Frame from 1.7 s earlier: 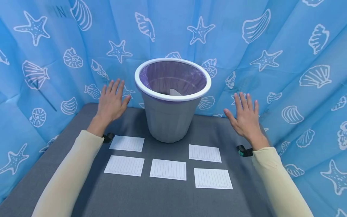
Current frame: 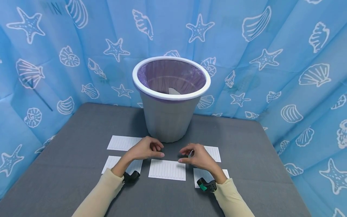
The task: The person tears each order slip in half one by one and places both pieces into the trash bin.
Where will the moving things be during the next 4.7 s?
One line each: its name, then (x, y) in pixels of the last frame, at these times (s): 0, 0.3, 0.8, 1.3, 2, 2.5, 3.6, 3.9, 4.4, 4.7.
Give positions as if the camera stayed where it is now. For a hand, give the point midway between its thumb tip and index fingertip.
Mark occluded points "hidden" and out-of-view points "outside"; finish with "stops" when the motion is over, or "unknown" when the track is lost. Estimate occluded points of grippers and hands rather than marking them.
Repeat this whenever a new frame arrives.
white lined order slip: (168, 169) (168, 169) (167, 170) (169, 163) (173, 143) (175, 144) (175, 145) (174, 146) (171, 146) (171, 144)
left hand: (167, 152) (167, 160) (165, 164) (170, 153) (176, 135) (179, 137) (179, 138) (178, 138) (176, 136) (175, 134)
right hand: (182, 157) (179, 163) (179, 166) (179, 155) (181, 137) (181, 137) (181, 138) (179, 139) (179, 137) (182, 135)

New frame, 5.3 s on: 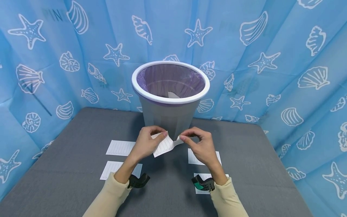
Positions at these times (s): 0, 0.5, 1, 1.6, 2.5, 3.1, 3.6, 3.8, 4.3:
white lined order slip: (166, 145) (163, 142) (160, 139) (132, 124) (148, 80) (163, 61) (167, 62) (177, 89) hidden
left hand: (170, 133) (167, 132) (161, 128) (135, 109) (157, 63) (171, 46) (176, 49) (178, 50) (173, 58)
right hand: (184, 137) (185, 137) (187, 135) (199, 117) (199, 63) (189, 50) (187, 52) (186, 53) (188, 60)

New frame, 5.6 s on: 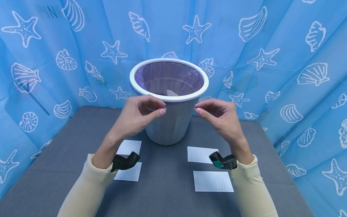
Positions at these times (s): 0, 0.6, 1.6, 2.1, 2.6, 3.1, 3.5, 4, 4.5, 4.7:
white lined order slip: (125, 172) (125, 172) (125, 172) (125, 172) (123, 169) (125, 169) (130, 168) (142, 157) (159, 145) (166, 140)
left hand: (168, 109) (156, 127) (133, 132) (127, 153) (123, 164) (124, 165) (132, 160) (144, 151) (158, 140) (166, 134)
right hand: (200, 111) (193, 128) (159, 148) (144, 156) (137, 165) (139, 167) (142, 163) (153, 151) (169, 139) (176, 134)

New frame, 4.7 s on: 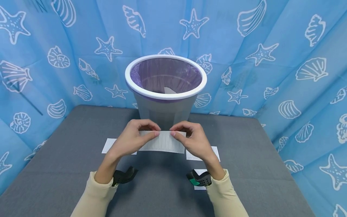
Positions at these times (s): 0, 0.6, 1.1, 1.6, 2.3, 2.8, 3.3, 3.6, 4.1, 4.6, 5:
white lined order slip: (163, 142) (170, 139) (170, 141) (169, 142) (166, 141) (161, 140) (157, 138) (151, 137) (154, 136) (157, 111) (160, 77)
left hand: (163, 133) (171, 130) (173, 134) (172, 133) (170, 130) (167, 128) (162, 126) (159, 124) (164, 121) (169, 95) (172, 57)
right hand: (174, 133) (177, 131) (175, 133) (175, 133) (178, 130) (181, 129) (183, 130) (187, 128) (191, 123) (194, 96) (191, 61)

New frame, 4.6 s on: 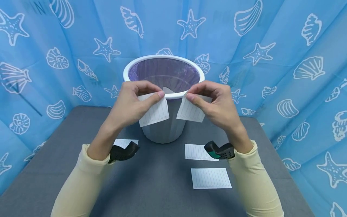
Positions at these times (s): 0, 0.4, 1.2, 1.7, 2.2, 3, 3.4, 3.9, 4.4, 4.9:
white lined order slip: (155, 111) (157, 77) (156, 51) (159, 85) hidden hidden hidden hidden hidden hidden
left hand: (167, 95) (169, 58) (165, 33) (163, 41) (162, 53) (167, 95) (171, 120) (188, 144) (202, 162) (205, 173)
right hand: (191, 96) (188, 61) (178, 40) (179, 50) (183, 60) (196, 93) (198, 116) (203, 141) (212, 157) (215, 168)

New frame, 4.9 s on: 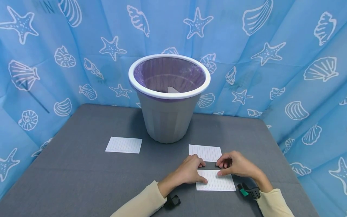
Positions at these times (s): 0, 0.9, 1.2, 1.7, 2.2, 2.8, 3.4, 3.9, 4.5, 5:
white lined order slip: (216, 180) (209, 181) (205, 178) (198, 163) (178, 142) (171, 137) (169, 141) (166, 140) (161, 139) (157, 136)
left hand: (209, 175) (204, 178) (206, 170) (200, 154) (181, 134) (173, 130) (171, 130) (171, 129) (168, 127) (163, 125)
right hand: (220, 170) (213, 174) (211, 170) (204, 157) (184, 136) (176, 130) (174, 131) (174, 131) (177, 130) (178, 130)

